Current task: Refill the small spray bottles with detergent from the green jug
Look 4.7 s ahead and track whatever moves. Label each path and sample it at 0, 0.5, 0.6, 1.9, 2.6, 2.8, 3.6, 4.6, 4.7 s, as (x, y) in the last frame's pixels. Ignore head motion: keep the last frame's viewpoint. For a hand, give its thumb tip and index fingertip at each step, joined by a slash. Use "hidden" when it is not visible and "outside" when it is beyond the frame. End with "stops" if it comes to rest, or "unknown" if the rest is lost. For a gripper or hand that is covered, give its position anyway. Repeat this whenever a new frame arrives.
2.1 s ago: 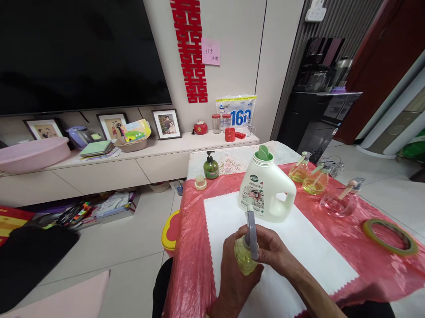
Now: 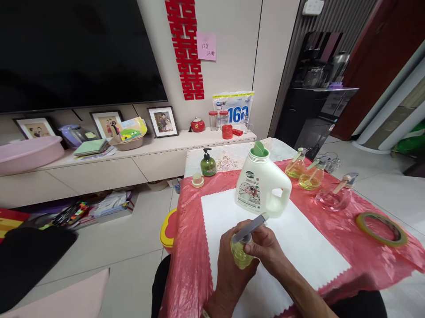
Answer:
left hand: (254, 250)/(251, 229) (257, 259)/(244, 229) (255, 263)/(242, 230) (231, 256)/(226, 228) (229, 255)/(215, 234) (226, 256)/(216, 241) (236, 278)/(241, 291) unknown
right hand: (245, 248)/(238, 235) (242, 246)/(239, 234) (242, 246)/(238, 235) (251, 249)/(243, 230) (256, 251)/(255, 228) (264, 253)/(261, 233) (259, 267)/(265, 294) (255, 265)/(260, 289) (259, 263)/(264, 288)

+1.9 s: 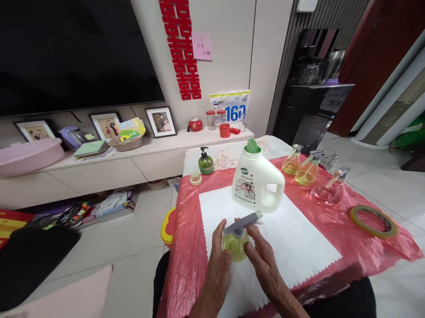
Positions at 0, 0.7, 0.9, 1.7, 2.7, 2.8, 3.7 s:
left hand: (226, 247)/(222, 223) (223, 247)/(211, 228) (220, 247)/(212, 234) (230, 268)/(235, 280) unknown
right hand: (244, 241)/(238, 223) (250, 243)/(249, 221) (257, 244)/(255, 226) (251, 257)/(257, 281) (248, 256)/(253, 278) (252, 253)/(257, 276) (237, 235)/(236, 226)

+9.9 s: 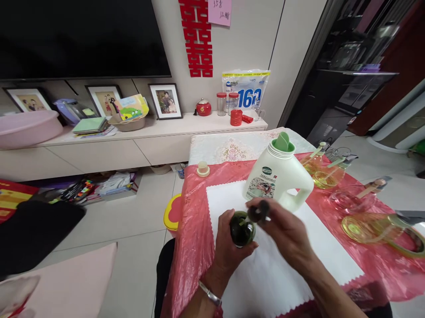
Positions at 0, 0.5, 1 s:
black pump head: (259, 211) (271, 215) (268, 226)
right hand: (254, 221)/(245, 211) (276, 219)/(269, 212) (305, 204)/(307, 201)

